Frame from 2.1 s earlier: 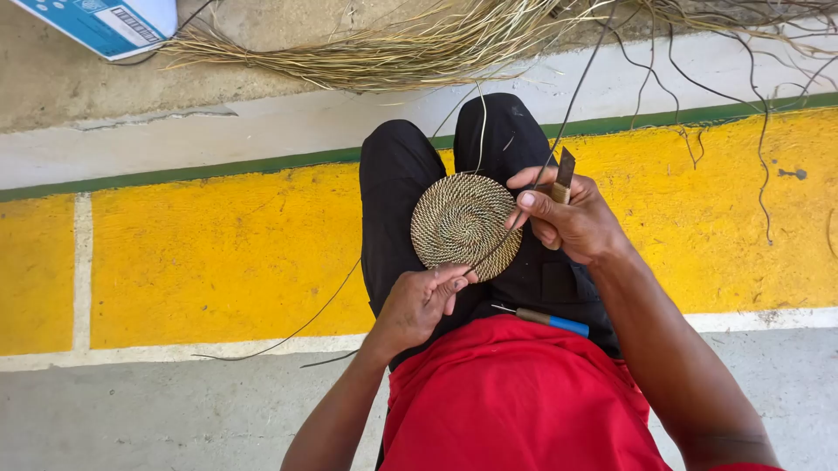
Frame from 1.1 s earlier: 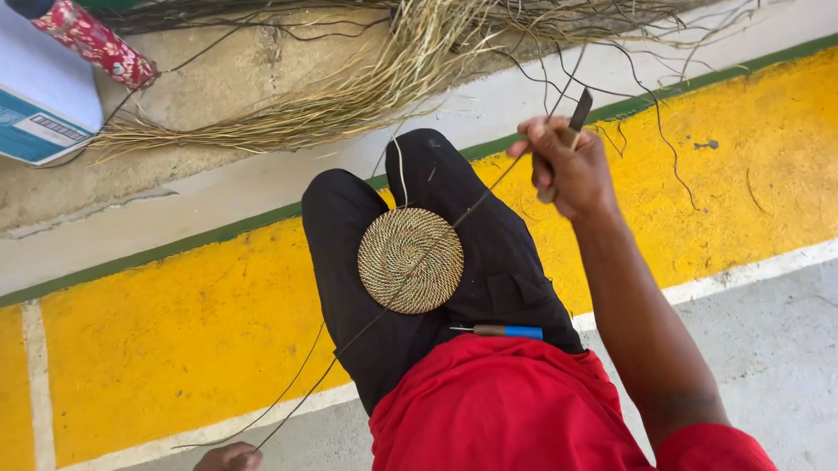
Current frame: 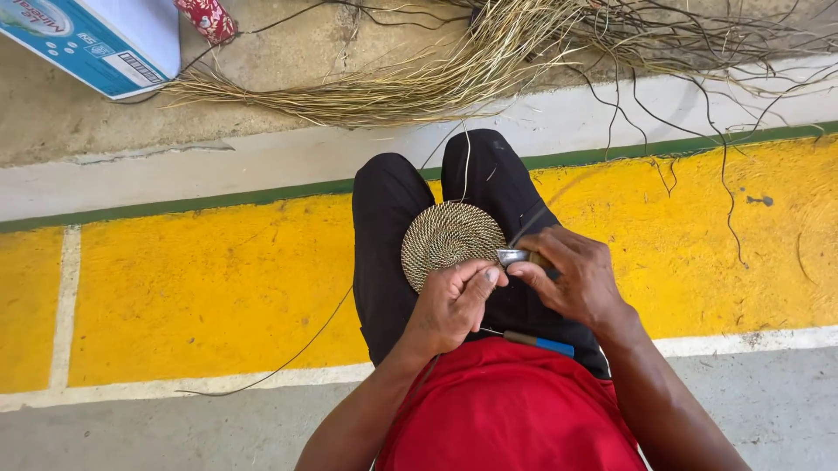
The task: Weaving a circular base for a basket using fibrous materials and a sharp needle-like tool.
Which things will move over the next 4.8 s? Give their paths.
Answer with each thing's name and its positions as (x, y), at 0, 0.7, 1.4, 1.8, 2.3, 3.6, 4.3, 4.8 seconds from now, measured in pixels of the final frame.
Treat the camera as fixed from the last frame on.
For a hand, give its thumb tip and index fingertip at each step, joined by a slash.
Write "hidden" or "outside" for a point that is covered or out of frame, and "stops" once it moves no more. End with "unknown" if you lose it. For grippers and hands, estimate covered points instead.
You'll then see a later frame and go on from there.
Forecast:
small wooden-handled knife: (526, 258) (526, 261) (507, 259) (586, 210) (652, 184) (534, 240) (516, 264) (748, 178)
long dark fiber strand: (507, 251) (502, 266) (492, 240) (490, 219) (521, 247) (505, 228) (501, 260) (531, 257)
left hand: (492, 269)/(503, 282) (478, 288)/(496, 302) (476, 284)/(483, 280) (461, 285)/(473, 279) (457, 315)/(464, 311) (488, 275)/(496, 275) (483, 278)/(499, 290) (411, 319)/(413, 315)
right hand: (508, 269)/(522, 246) (506, 282)/(534, 250) (488, 276)/(509, 251) (588, 204)/(592, 209) (612, 170)/(602, 182) (499, 232)/(494, 238) (504, 276)/(514, 257) (793, 138)/(774, 154)

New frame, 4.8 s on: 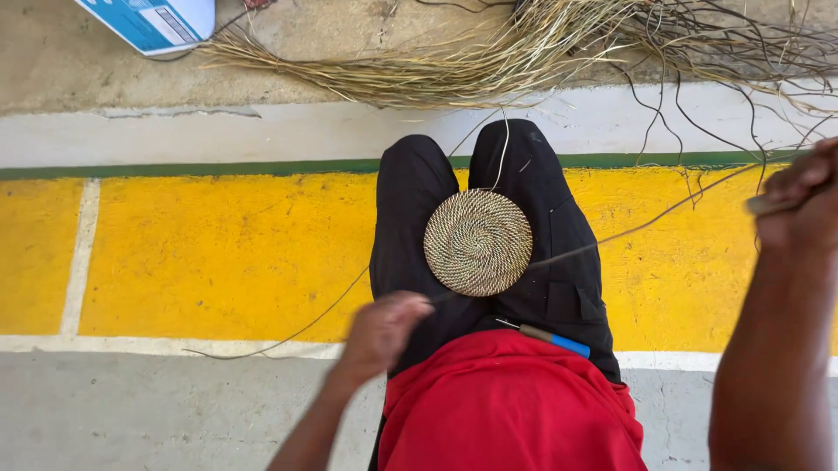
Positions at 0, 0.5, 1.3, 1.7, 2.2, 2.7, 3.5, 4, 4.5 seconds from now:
small wooden-handled knife: (780, 200) (580, 236) (544, 253) (550, 250) (549, 254) (565, 258) (566, 298) hidden hidden
long dark fiber strand: (550, 259) (528, 251) (526, 256) (528, 257) (524, 266) (511, 262) (512, 278) (422, 237) (232, 155)
left hand: (422, 310)/(424, 306) (514, 286)/(516, 265) (516, 265)/(525, 272) (518, 269)/(524, 264) (512, 280)/(523, 283) (500, 272)/(510, 286) (506, 285)/(510, 289) (236, 299)/(247, 298) (272, 176)/(290, 180)
right hand: (834, 164)/(812, 178) (550, 233)/(538, 246) (527, 265)/(543, 250) (534, 263)/(549, 244) (537, 268)/(555, 250) (526, 260)/(513, 254) (529, 273)/(521, 267) unknown

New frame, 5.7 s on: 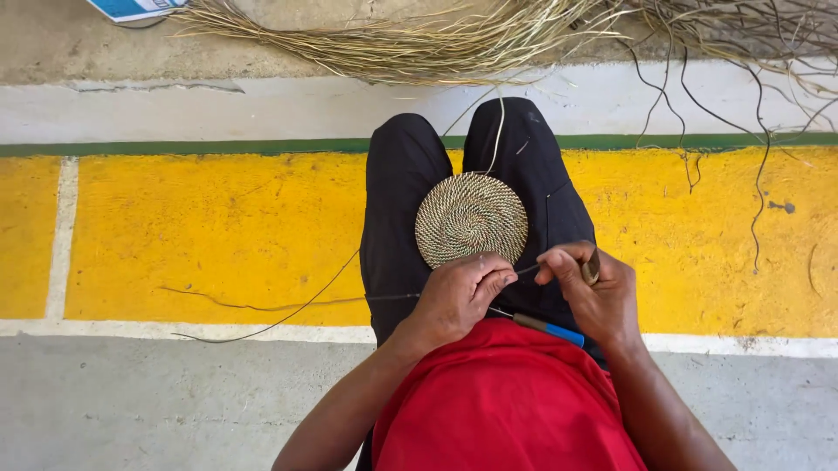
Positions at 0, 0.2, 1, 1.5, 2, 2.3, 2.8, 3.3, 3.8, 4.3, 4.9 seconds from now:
small wooden-handled knife: (591, 270) (610, 242) (604, 239) (597, 242) (623, 225) (585, 235) (583, 243) (617, 249) (590, 221) (557, 241) (554, 249)
long dark fiber strand: (406, 297) (398, 297) (395, 320) (396, 309) (383, 312) (385, 318) (381, 320) (372, 326) (561, 213) (540, 244) (529, 246)
left hand: (515, 280)/(514, 276) (525, 278)/(523, 269) (519, 264)/(516, 265) (528, 269)/(503, 289) (505, 272)/(506, 272) (509, 274)/(510, 271) (501, 277)/(506, 271) (547, 271)/(556, 287) (540, 233)/(549, 241) (536, 252)/(538, 267) (517, 258)/(523, 275)
right hand: (554, 252)/(547, 254) (573, 232)/(558, 244) (563, 225)/(548, 215) (563, 236)/(548, 231) (575, 218)/(561, 209) (549, 231)/(537, 220) (549, 238)/(542, 231) (571, 245)/(557, 231) (595, 234)/(581, 219) (557, 248)/(562, 228) (553, 256)/(543, 239)

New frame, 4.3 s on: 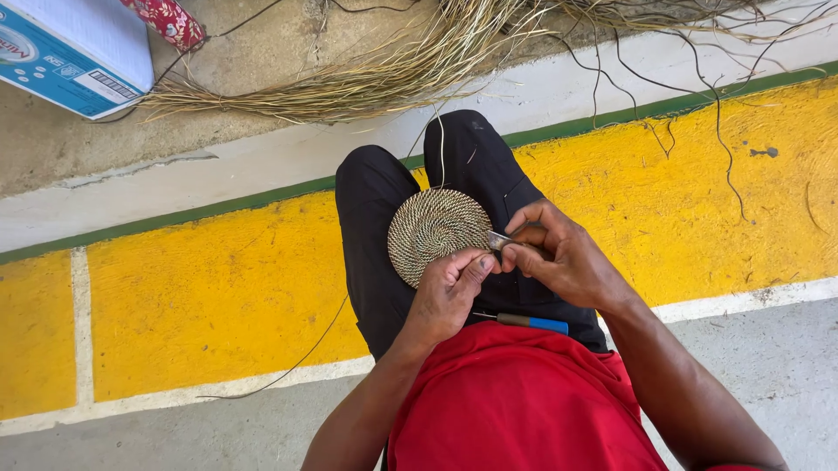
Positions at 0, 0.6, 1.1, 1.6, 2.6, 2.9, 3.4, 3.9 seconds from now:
small wooden-handled knife: (511, 245) (509, 251) (495, 260) (501, 263) (553, 215) (486, 265) (489, 262) (603, 203)
long dark fiber strand: (495, 251) (486, 254) (481, 275) (477, 271) (470, 259) (474, 278) (476, 281) (443, 285)
left hand: (490, 259)/(499, 273) (474, 269)/(487, 283) (474, 282)/(485, 298) (456, 287)/(467, 304) (446, 287)/(457, 303) (463, 285)/(474, 303) (461, 296)/(473, 311) (430, 300)/(442, 314)
right hand: (511, 252)/(512, 232) (511, 259)/(500, 245) (504, 270)/(499, 254) (519, 265)/(504, 238) (573, 222)/(563, 199) (487, 276)/(487, 261) (496, 274)/(498, 261) (601, 189)/(607, 176)

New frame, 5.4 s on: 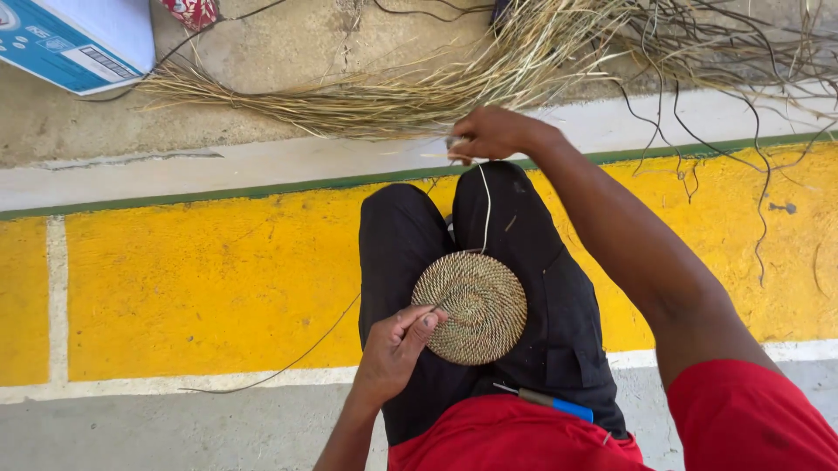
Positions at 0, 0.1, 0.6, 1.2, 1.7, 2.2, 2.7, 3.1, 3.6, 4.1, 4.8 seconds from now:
round woven basket base: (469, 307) (469, 307) (469, 307) (469, 307) (468, 317) (488, 357) (487, 370) (497, 367) (494, 362) (493, 372) (511, 364)
small wooden-handled knife: (457, 144) (453, 134) outside (494, 79) stops
long dark fiber strand: (443, 301) (447, 300) (433, 283) (436, 245) (448, 252) outside (219, 378) (175, 331) (143, 352) (142, 357) (157, 339)
bundle of pale fibers: (432, 99) (432, 99) (409, 42) (397, 139) stops
pale weaving strand: (488, 200) (488, 200) (488, 200) (488, 200) (488, 200) (488, 200) (488, 200) (488, 200) (488, 200) (425, 261) (578, 292)
left hand: (433, 319)/(443, 315) (433, 314)/(443, 311) (425, 298)/(437, 298) (419, 265)/(425, 258) (434, 270)/(437, 260) (491, 360)/(503, 330) (468, 359)/(475, 347) (468, 354)/(479, 336) (470, 352)/(474, 335) (469, 358)/(471, 345) (484, 335)/(494, 314)
right hand: (450, 147)/(456, 150) (441, 140)/(447, 138) (474, 4)/(479, 10) (540, 103)/(537, 85) (509, 311)/(503, 290) (526, 352)/(515, 312) (510, 341)/(498, 326) (512, 338)/(499, 323) (507, 337)/(497, 320) (482, 312)/(488, 321) (580, 313)/(572, 322)

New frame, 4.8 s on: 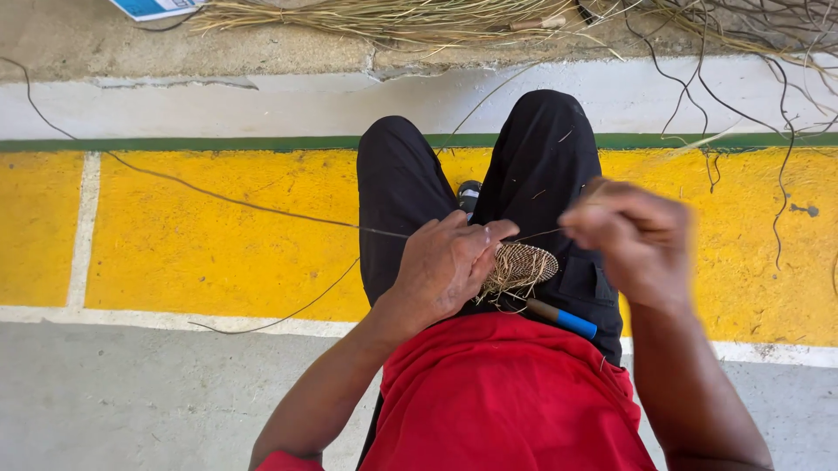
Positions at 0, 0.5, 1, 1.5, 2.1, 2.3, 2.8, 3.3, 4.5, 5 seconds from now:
round woven basket base: (516, 267) (513, 265) (506, 264) (507, 264) (502, 269) (501, 271) (519, 281) (520, 290) (502, 279) (491, 278)
long dark fiber strand: (203, 192) (206, 179) (212, 179) (212, 180) (211, 182) (214, 181) (216, 183) (235, 161) (212, 172) (204, 179)
pale weaving strand: (589, 199) (540, 150) (547, 181) (551, 183) (555, 201) (558, 208) (558, 329) (553, 349) (501, 180) (497, 194)
left hand: (494, 246)/(506, 228) (492, 245)/(512, 230) (494, 244)/(509, 226) (493, 244)/(509, 229) (491, 249)/(510, 234) (490, 251)/(507, 236) (490, 281)/(515, 257) (488, 293)/(521, 272) (480, 276)/(494, 258) (486, 268)/(483, 255)
right hand: (588, 216)/(579, 227) (553, 256)/(570, 230) (522, 267)/(524, 255) (525, 256)/(529, 252) (515, 254)/(520, 246) (513, 259)/(519, 249) (521, 254)/(507, 242) (515, 214)/(506, 207) (508, 266)/(504, 249) (497, 280)/(508, 278)

